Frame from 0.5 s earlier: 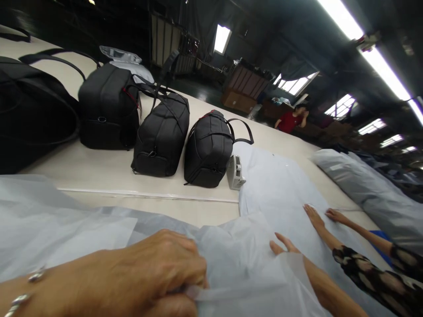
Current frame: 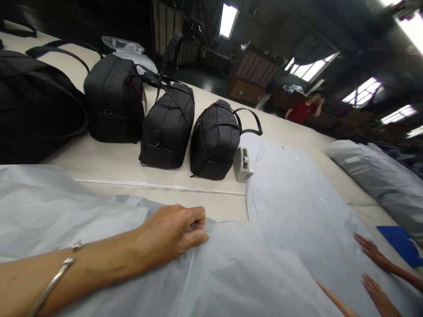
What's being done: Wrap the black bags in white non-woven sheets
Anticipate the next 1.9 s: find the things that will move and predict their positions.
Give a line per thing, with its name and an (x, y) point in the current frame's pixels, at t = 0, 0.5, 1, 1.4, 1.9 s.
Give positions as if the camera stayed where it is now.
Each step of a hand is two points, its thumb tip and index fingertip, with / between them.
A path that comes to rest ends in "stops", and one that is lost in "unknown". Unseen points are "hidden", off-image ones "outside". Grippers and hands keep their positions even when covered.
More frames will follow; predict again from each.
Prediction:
black bag wrapped in white sheet: (178, 269) (174, 269) (141, 278) (141, 281) (148, 284)
strip of clear tape: hidden (268, 260) (223, 235) (219, 222) (214, 243)
left hand: (204, 234)/(193, 236) (205, 228)/(196, 232) (203, 233)/(204, 224) (203, 233)/(205, 232) (207, 243)/(215, 250)

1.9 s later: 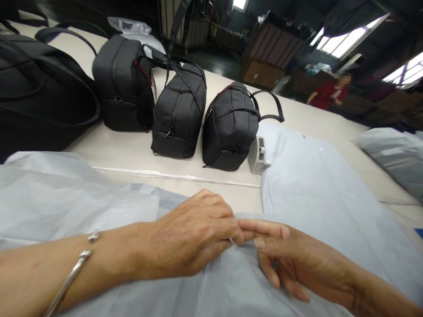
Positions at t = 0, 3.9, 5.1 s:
black bag wrapped in white sheet: (165, 277) outside (37, 250)
left hand: (227, 241)/(236, 249) (37, 249)/(87, 213) (133, 200)/(114, 199)

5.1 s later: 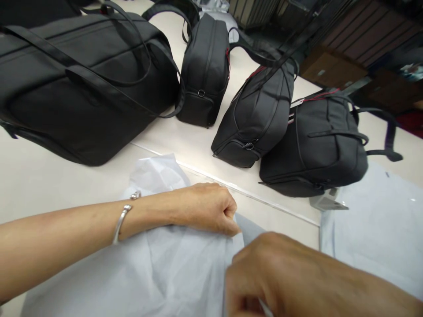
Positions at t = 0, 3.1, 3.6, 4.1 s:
black bag wrapped in white sheet: (165, 269) (310, 243) (305, 204) (312, 124)
grey tape dispenser: (329, 200) hidden hidden (338, 189)
left hand: (233, 230)/(217, 224) (268, 308)/(241, 225) (321, 168)/(301, 156) (255, 199)/(265, 187)

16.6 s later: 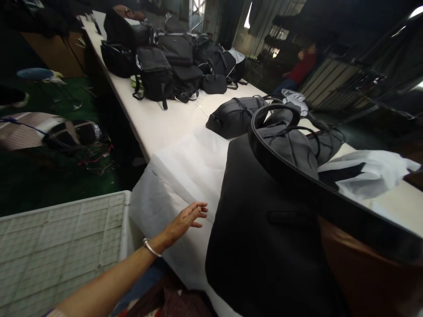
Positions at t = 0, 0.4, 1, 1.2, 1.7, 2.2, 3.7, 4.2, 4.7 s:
black bag with red cord: hidden (213, 214) (216, 203) (215, 199) (222, 204) (226, 204) (202, 191) (208, 187) (206, 186)
white non-woven sheet: (185, 189) (185, 189) (185, 189) (185, 189) (185, 189) (185, 189) (185, 189) (185, 189) (280, 250)
left hand: (202, 207)/(207, 207) (199, 190)/(203, 187) (224, 174)/(219, 163) (219, 189)/(219, 165) (264, 172)/(252, 152) (291, 209)/(297, 214) (224, 158)/(213, 151) (253, 161)/(243, 153) outside

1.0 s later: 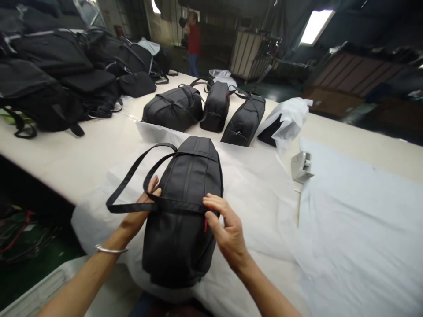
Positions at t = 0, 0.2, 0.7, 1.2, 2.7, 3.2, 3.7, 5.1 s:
black bag with red cord: (184, 211) (181, 207) (185, 213) (184, 213) (169, 206) (170, 199) stops
white non-woven sheet: (238, 203) (238, 203) (238, 203) (238, 203) (238, 203) (238, 203) (265, 223) (199, 197)
left hand: (159, 188)/(158, 176) (148, 215)/(150, 182) (178, 176)/(167, 157) (215, 200)/(224, 200) (160, 168)/(149, 165) (190, 157)/(182, 153) (312, 287)/(295, 269) (155, 180)/(163, 155)
right hand: (212, 213)/(208, 205) (285, 234)/(294, 221) (262, 221)/(255, 214) (191, 168)/(197, 143) (249, 184)/(242, 185) (292, 252)/(297, 242) (336, 285)/(334, 291) (152, 209)/(159, 199)

